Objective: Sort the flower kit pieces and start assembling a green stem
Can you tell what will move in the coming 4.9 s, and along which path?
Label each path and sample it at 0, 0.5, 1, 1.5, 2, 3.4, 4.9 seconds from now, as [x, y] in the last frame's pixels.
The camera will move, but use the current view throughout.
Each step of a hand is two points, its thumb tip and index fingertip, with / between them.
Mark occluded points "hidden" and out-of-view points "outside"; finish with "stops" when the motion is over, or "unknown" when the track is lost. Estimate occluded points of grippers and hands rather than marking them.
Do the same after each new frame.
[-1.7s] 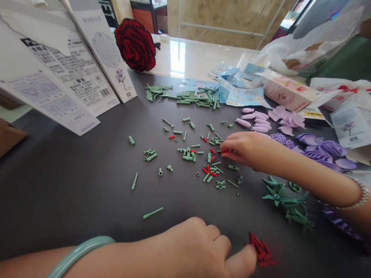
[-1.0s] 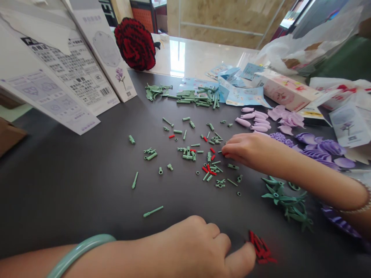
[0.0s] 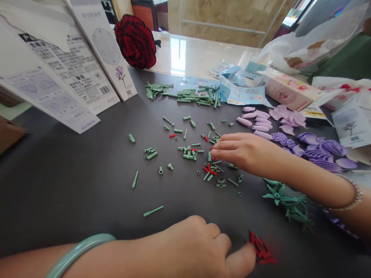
right hand: [220, 154]/[213, 161] [218, 155]/[214, 163] [216, 157]/[212, 163] [216, 150]/[211, 156] [217, 146]/[218, 153] [217, 169]/[218, 180] [227, 183]/[215, 185]

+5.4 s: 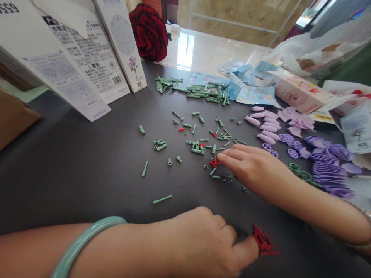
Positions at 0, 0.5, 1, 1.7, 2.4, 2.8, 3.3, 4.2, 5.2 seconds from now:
small bunch of red pins: [214, 162] [212, 163] [213, 163] [219, 163] [224, 162] [222, 163] hidden hidden hidden
right hand: [227, 162]/[221, 169] [218, 166]/[215, 167] [221, 165]/[214, 164] [225, 171]/[218, 179] [232, 159]/[227, 169] [228, 162]/[225, 173] [233, 167]/[226, 175] [186, 125]/[185, 133] [180, 129]/[184, 134]

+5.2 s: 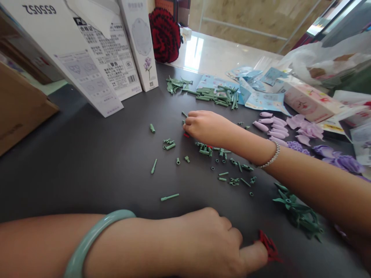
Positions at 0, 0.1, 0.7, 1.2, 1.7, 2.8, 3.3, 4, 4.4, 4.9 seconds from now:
small bunch of red pins: hidden hidden hidden [257, 216] [243, 220] [252, 219] [252, 219] hidden hidden hidden
left hand: [243, 276]/[252, 252] outside/[250, 251] outside/[252, 251] outside/[248, 249] outside/[240, 249] outside/[230, 258] [235, 275]/[232, 254] [234, 277]/[227, 253] outside/[232, 251] outside/[233, 249]
right hand: [189, 129]/[192, 135] [190, 130]/[191, 134] [215, 129]/[209, 138] [268, 215]/[258, 225] [260, 229]/[245, 223] [294, 244]/[272, 226] outside [262, 166]/[259, 164] [254, 160]/[251, 158] [257, 155]/[247, 159]

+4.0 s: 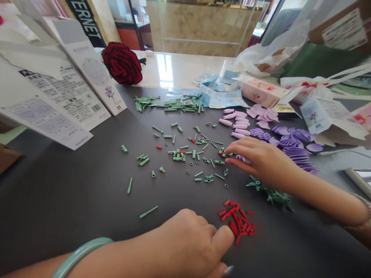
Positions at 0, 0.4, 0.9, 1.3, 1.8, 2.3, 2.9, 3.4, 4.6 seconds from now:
red pin: [183, 152] [183, 152] [183, 152] [183, 152] [183, 152] [183, 152] [181, 152] [182, 147] [180, 142]
left hand: [222, 275]/[213, 252] outside/[218, 248] [225, 276]/[218, 247] [226, 277]/[220, 246] [229, 277]/[226, 245] outside/[226, 244] outside/[226, 243] outside/[224, 247] outside/[225, 244]
right hand: [227, 159]/[226, 158] [223, 155]/[221, 154] [223, 150]/[217, 156] [209, 141]/[201, 142] [195, 140]/[191, 143] [192, 144]/[187, 144] [189, 153]/[181, 154] [186, 151]/[181, 152] [183, 144]/[177, 146]

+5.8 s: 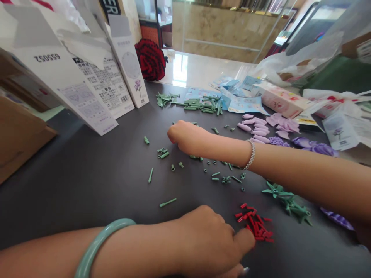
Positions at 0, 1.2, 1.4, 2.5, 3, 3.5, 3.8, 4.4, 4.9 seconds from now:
pile of red pins: [255, 223] [252, 221] [253, 223] hidden hidden [270, 230] stops
left hand: outside/[237, 243] [236, 275]/[232, 242] [245, 251]/[232, 236] unknown

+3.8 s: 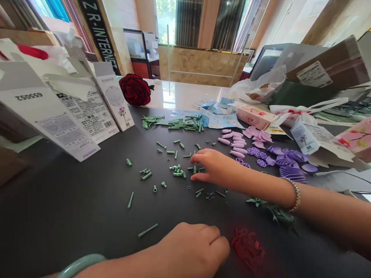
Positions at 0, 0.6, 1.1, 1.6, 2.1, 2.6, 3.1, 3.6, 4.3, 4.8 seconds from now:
green stem connector: hidden hidden [188, 172] [216, 190] [215, 207] [217, 211] stops
left hand: outside/[213, 265] [230, 277]/[216, 264] outside/[214, 265] [227, 249]/[220, 258] [213, 218]/[220, 250] [214, 224]/[216, 256] [216, 226]/[222, 260] [219, 229]/[226, 259] [225, 229]/[225, 253] [227, 227]/[225, 249]
right hand: [192, 178]/[192, 167] [190, 174]/[188, 170] [191, 176]/[188, 178] [214, 193]/[210, 198] [215, 209]/[213, 218] [217, 212]/[222, 226] [216, 218]/[224, 225] stops

